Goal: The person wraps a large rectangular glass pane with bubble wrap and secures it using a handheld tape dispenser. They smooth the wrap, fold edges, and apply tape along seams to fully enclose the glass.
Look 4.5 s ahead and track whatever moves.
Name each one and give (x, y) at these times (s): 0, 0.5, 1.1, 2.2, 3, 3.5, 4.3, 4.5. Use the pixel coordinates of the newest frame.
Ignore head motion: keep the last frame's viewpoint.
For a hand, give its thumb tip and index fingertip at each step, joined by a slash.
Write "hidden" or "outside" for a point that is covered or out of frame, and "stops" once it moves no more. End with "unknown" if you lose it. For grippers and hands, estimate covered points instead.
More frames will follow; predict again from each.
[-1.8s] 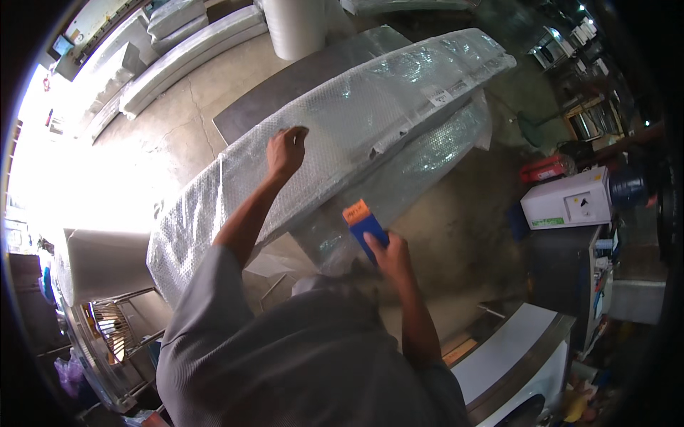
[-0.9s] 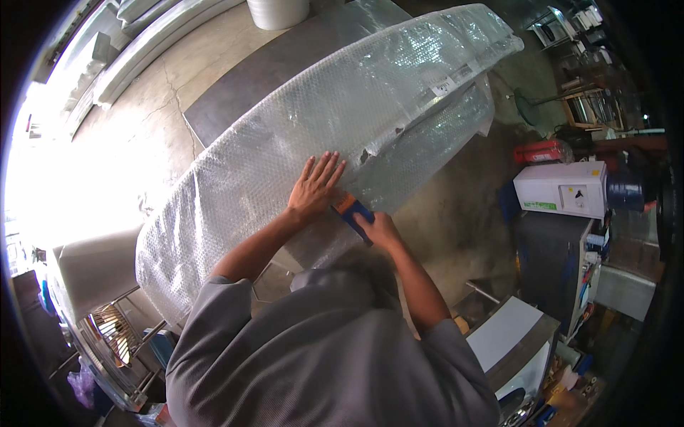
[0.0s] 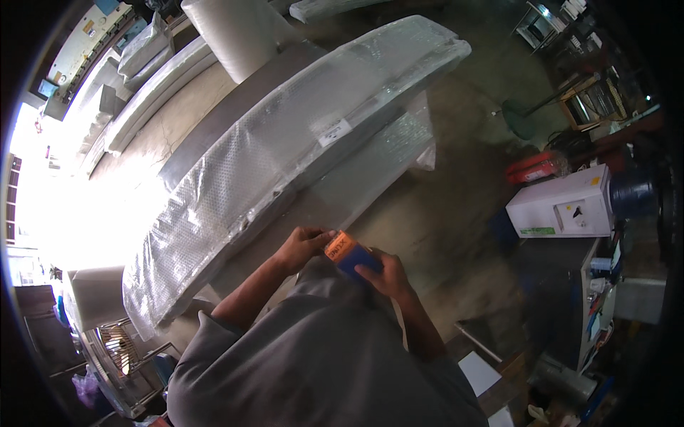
blue and orange tape dispenser: (353, 256) (409, 153) (404, 121) (459, 128) (446, 61) (465, 90) (452, 103) (459, 110)
left hand: (332, 232)/(337, 236) (355, 85)/(355, 87) (346, 75)/(337, 61) (434, 110)/(417, 102) (399, 34)/(396, 26) (416, 52)/(404, 37) (446, 80)/(442, 57) (443, 79)/(442, 58)
right hand: (355, 268)/(361, 253) (412, 158)/(418, 169) (409, 120)/(416, 135) (465, 126)/(460, 132) (450, 59)/(454, 74) (469, 86)/(472, 101) (451, 94)/(457, 107) (457, 101)/(461, 114)

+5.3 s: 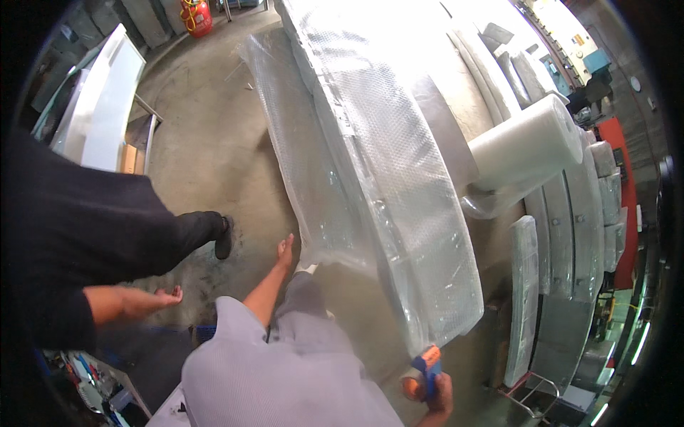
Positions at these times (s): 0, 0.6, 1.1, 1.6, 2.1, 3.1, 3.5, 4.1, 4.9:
blue and orange tape dispenser: (423, 375) (493, 310) (502, 294) (498, 325) (506, 293) (470, 165) (439, 123) (444, 123) (444, 123)
large sheet of bubble wrap: (347, 149) (341, 208) (376, 268) (393, 287) (423, 248) (447, 179) (432, 178) (414, 207) (398, 186)
left hand: (293, 234)/(283, 241) (310, 283)/(308, 276) (344, 331)/(333, 328) (375, 359)/(367, 360) (441, 309)/(433, 294) (434, 313)/(419, 320) (428, 338)/(416, 345) (432, 346)/(419, 352) (449, 301)/(442, 322)
right hand: (441, 376)/(426, 377) (511, 303)/(497, 305) (513, 287)/(504, 295) (508, 320)/(500, 326) (510, 288)/(501, 293) (470, 176)/(466, 162) (440, 131)/(435, 121) (371, 176)/(340, 179) (373, 121)/(364, 120)

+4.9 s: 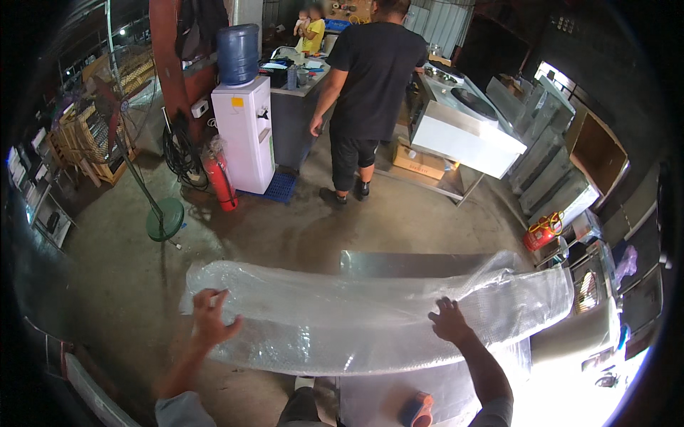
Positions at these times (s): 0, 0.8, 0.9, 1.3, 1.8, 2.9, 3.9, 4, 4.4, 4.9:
large sheet of bubble wrap: (374, 315) (425, 311) (426, 310) (433, 309) (481, 304) (507, 304) (520, 302) (516, 304) (529, 299) (541, 296)
left hand: (241, 318)/(231, 293) (402, 320)/(401, 314) (403, 319)/(401, 314) (413, 323)/(402, 316) (495, 282)/(480, 271) (505, 288)/(508, 279) (538, 280)/(530, 278) (539, 282)/(537, 277) (539, 289)/(545, 280) (532, 292)/(536, 282)
right hand: (434, 321)/(435, 312) (459, 293)/(452, 283) (468, 288)/(463, 279) (473, 294)/(473, 292) (457, 309)/(456, 299) (514, 261)/(507, 253) (523, 267)/(517, 259) (517, 274)/(508, 267) (544, 256)/(543, 248) (566, 278)/(570, 267)

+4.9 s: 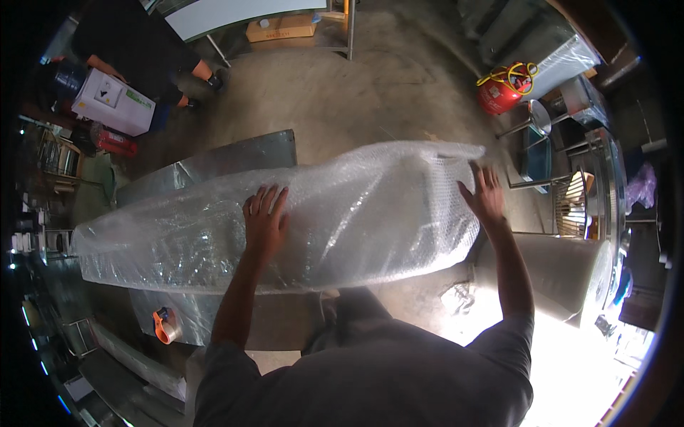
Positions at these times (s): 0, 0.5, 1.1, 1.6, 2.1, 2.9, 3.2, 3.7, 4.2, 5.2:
large sheet of bubble wrap: (299, 226) (276, 221) (288, 230) (268, 233) (277, 224) (284, 221) (285, 219) (284, 213) (285, 209) (246, 224)
left hand: (280, 213)/(288, 195) (265, 207)/(263, 190) (228, 234)/(229, 219) (243, 232)/(236, 221) (354, 209)/(348, 184) (333, 194)/(332, 174) (328, 173)/(329, 161) (310, 179)/(313, 168) (319, 197)/(322, 178) (153, 224)/(155, 251)
right hand: (458, 181)/(465, 157) (441, 134)/(436, 127) (444, 199)/(440, 182) (446, 200)/(439, 177) (445, 188)/(442, 170) (406, 180)/(399, 156) (413, 140)/(410, 130) (417, 148)/(414, 141) (410, 168)/(413, 142) (463, 154)/(476, 162)

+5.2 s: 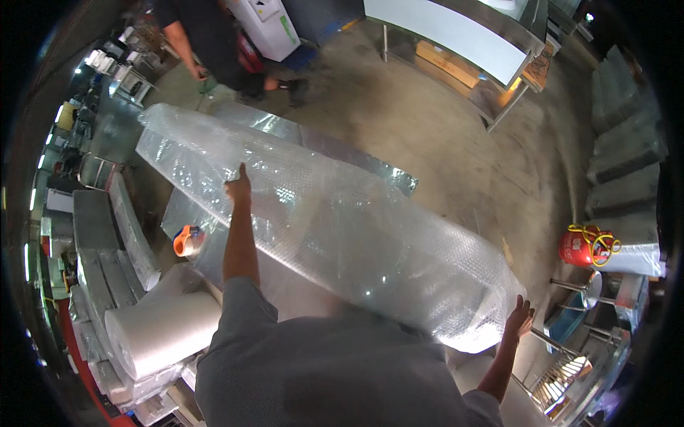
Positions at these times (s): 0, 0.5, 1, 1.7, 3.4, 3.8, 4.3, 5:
blue and orange tape dispenser: (189, 241) (189, 241) (189, 241) (189, 241) (191, 247) (219, 249) (262, 219) (475, 262)
large sheet of bubble wrap: (326, 224) (325, 227) (316, 225) (321, 223) (344, 233) stops
left hand: (243, 161)/(227, 181) (238, 176)/(233, 181) (237, 175)/(234, 182) (238, 175)/(233, 181) (377, 223)/(366, 200) (372, 227)/(360, 203) (359, 235)/(354, 209) (360, 236)/(348, 209)
right hand: (521, 296)/(524, 306) (537, 298)/(536, 312) (524, 300)/(525, 308) (429, 260)/(445, 239) (186, 264)/(191, 254) (217, 261)/(218, 249) (260, 230)/(272, 231) (484, 246)/(475, 262)

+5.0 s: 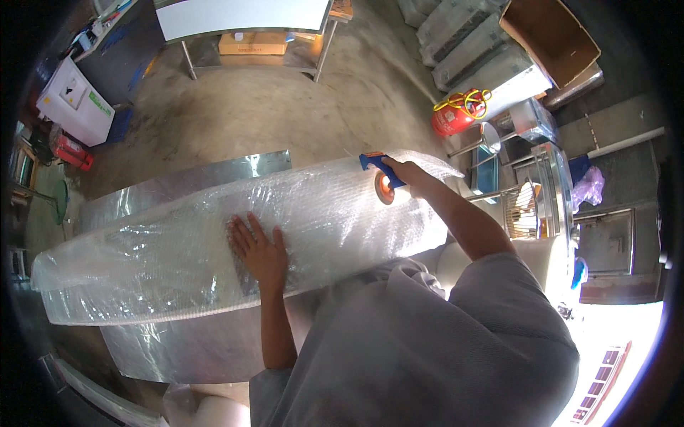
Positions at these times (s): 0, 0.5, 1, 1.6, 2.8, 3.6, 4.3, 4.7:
blue and orange tape dispenser: (384, 176) (412, 246) (420, 271) (400, 283) (297, 365) (140, 347) (147, 362) (146, 368)
large sheet of bubble wrap: (251, 240) (251, 240) (251, 240) (251, 240) (251, 240) (251, 240) (93, 277) (82, 279)
left hand: (275, 229)/(248, 214) (276, 230)/(249, 215) (275, 227)/(248, 212) (267, 223)/(240, 208) outside (113, 405)/(107, 401) (43, 280)/(37, 266) (44, 294)/(43, 286)
right hand: (382, 158)/(385, 176) (404, 225)/(401, 235) (418, 256)/(417, 267) (403, 283)/(395, 293) (297, 358)/(302, 358) (141, 348)/(152, 343) (146, 358)/(157, 365) (146, 363)/(158, 371)

